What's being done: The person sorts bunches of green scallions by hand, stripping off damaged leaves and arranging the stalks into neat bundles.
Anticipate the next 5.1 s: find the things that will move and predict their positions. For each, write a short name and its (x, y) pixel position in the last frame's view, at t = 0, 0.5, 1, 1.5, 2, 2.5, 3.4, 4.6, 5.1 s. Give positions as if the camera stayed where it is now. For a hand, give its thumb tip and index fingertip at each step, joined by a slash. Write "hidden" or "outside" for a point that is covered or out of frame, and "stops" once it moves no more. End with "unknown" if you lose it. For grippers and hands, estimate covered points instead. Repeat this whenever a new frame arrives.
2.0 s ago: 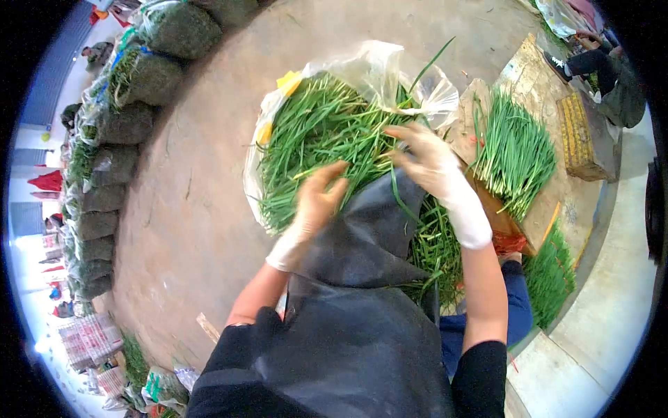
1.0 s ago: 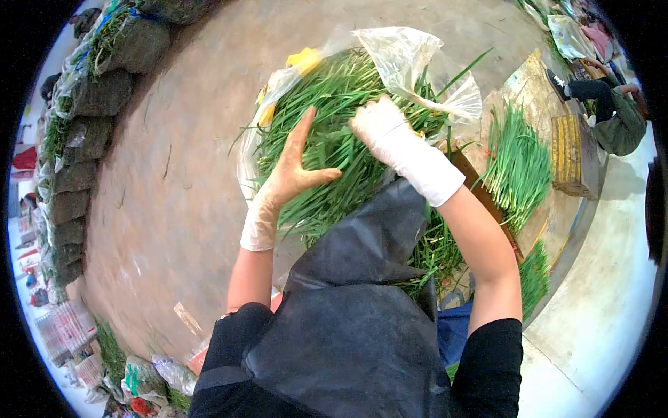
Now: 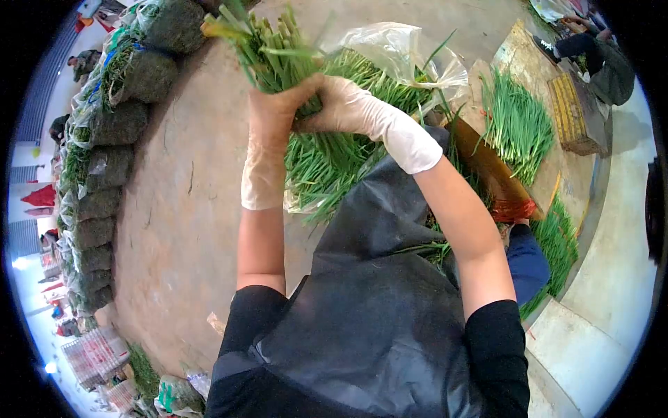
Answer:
bunch of green scallions: (297, 89) (249, 85) (576, 171) (584, 190) (572, 256) (499, 219) (396, 229) (385, 220) (375, 224)
left hand: (318, 80)/(305, 57) (124, 47)/outside (592, 203)/(590, 195) (559, 170)/(578, 181) (598, 204)/(601, 193) (471, 261)/(468, 251) (386, 268)/(386, 236) (349, 236)/(376, 199) (351, 235)/(383, 195)
right hand: (295, 128)/(287, 87) (412, 86)/(414, 40) (568, 213)/(584, 197) (567, 192)/(565, 182) (579, 209)/(580, 194) (551, 231)/(540, 203) (453, 239)/(440, 225) (511, 216)/(501, 217) (406, 224)/(409, 206)

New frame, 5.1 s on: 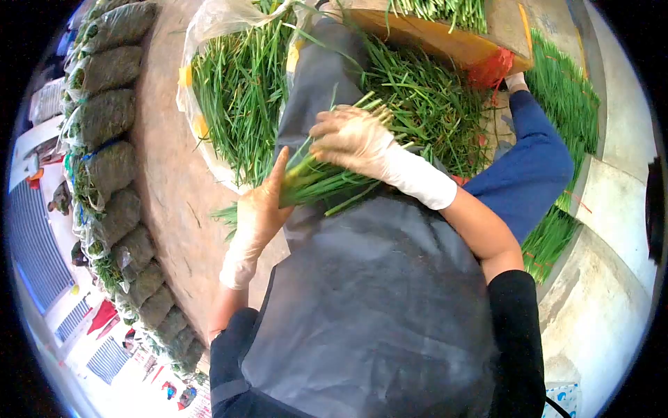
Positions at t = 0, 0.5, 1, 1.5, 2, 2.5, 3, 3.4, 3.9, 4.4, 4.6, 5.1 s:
bunch of green scallions: (318, 172) (326, 169) (323, 169) (332, 168) (325, 171) (323, 174) (333, 167) (331, 166) (331, 169) (332, 167) (330, 168) (326, 171)
left hand: (287, 203)/(284, 149) (278, 207)/(283, 167) (279, 207)/(277, 160) (274, 209)/(293, 170) (282, 207)/(284, 161) (286, 206)/(286, 163) (287, 208)/(301, 182) (282, 208)/(298, 183) (280, 212)/(292, 176) (284, 209)/(291, 173) (293, 212)/(290, 174) (281, 214)/(286, 175)
right hand: (322, 164)/(315, 143) (455, 68)/(443, 69) (349, 139)/(347, 136) (392, 116)/(387, 96) (332, 137)/(332, 135) (324, 119)/(328, 120) (398, 82)/(403, 60) (366, 92)/(368, 85) (426, 74)/(423, 75) (357, 129)/(360, 113) (395, 77)/(393, 76) (395, 73)/(390, 75)

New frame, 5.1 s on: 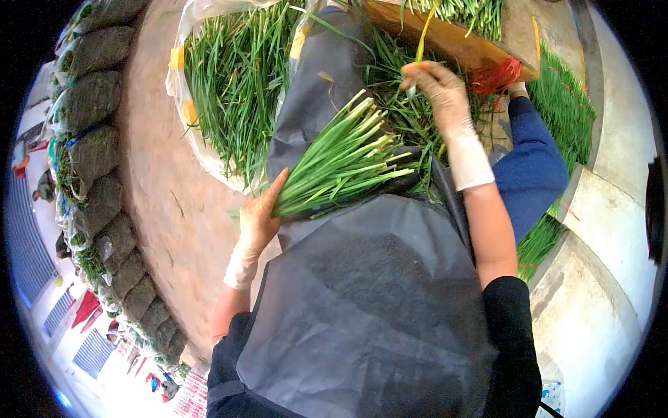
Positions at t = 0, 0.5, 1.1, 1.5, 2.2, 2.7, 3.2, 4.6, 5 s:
bunch of green scallions: (326, 167) (327, 165) (331, 162) (333, 157) (336, 167) (345, 164) (338, 165) (342, 171) (339, 181)
left hand: (276, 211)/(284, 170) (281, 210)/(286, 173) (294, 205)/(291, 167) (305, 208)/(298, 170) (302, 217)/(296, 178) (316, 218)/(314, 183) (304, 213)/(315, 210) (317, 229)/(316, 209) (319, 231)/(321, 206)
right hand: (413, 73)/(405, 74) (432, 86)/(432, 84) (376, 148)/(388, 136) (440, 85)/(427, 91) (450, 91)/(441, 99) (405, 106)/(405, 116) (393, 135)/(404, 124) (430, 100)/(427, 109) (374, 157)/(375, 149)

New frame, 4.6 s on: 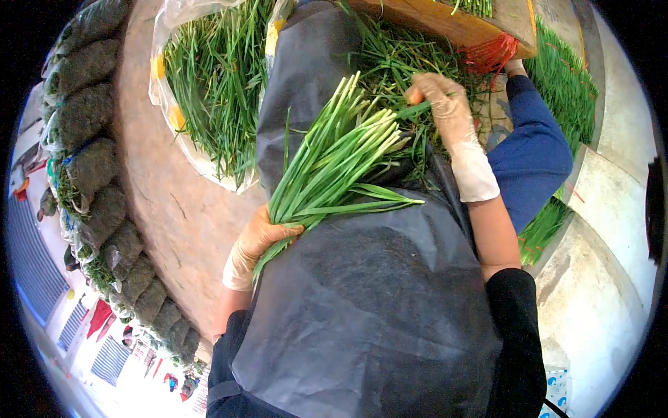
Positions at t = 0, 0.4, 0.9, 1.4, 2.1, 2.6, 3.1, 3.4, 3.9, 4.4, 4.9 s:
left hand: (303, 229)/(303, 208) (305, 231)/(307, 204) (303, 230)/(302, 184) (305, 232)/(302, 179) (302, 230)/(297, 175) (303, 230)/(297, 174) (305, 226)/(294, 162) (306, 229)/(292, 164) (305, 227)/(298, 167) (300, 225)/(293, 177) (293, 221)/(296, 187)
right hand: (413, 85)/(411, 94) (355, 152)/(357, 142) (372, 106)/(364, 108) (351, 168)/(358, 148) (411, 93)/(417, 77) (379, 101)/(387, 97) (378, 179)/(378, 164) (376, 170)/(366, 157) (377, 143)/(377, 134) (409, 110)/(405, 91) (412, 98)/(402, 98)

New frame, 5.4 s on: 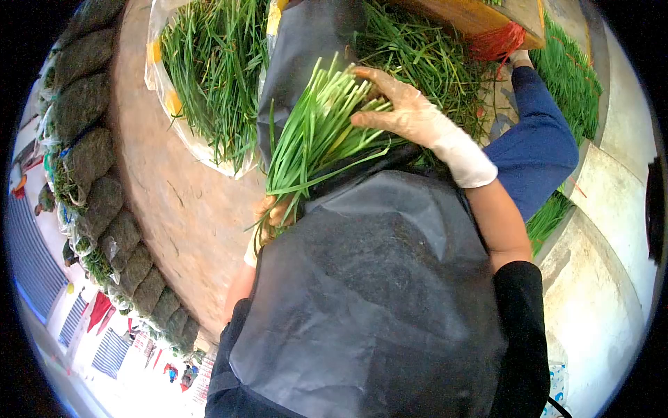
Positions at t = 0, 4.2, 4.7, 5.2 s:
right hand: (362, 106)/(366, 74) (417, 44)/(412, 53) (413, 87)/(413, 81) (370, 114)/(323, 94)

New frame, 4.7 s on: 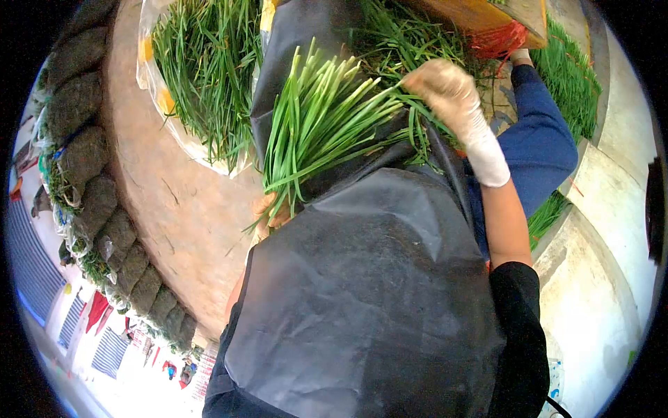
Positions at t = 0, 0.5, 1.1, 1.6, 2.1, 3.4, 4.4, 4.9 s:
bunch of green scallions: hidden hidden (308, 150) (388, 50) outside hidden outside (373, 30)
right hand: (412, 86)/(412, 80) (367, 114)/(319, 94) (359, 110)/(337, 95) (457, 124)/(463, 84) (463, 125)/(472, 94) (549, 39)/(552, 25) (484, 23)/(481, 32) (379, 107)/(368, 88)

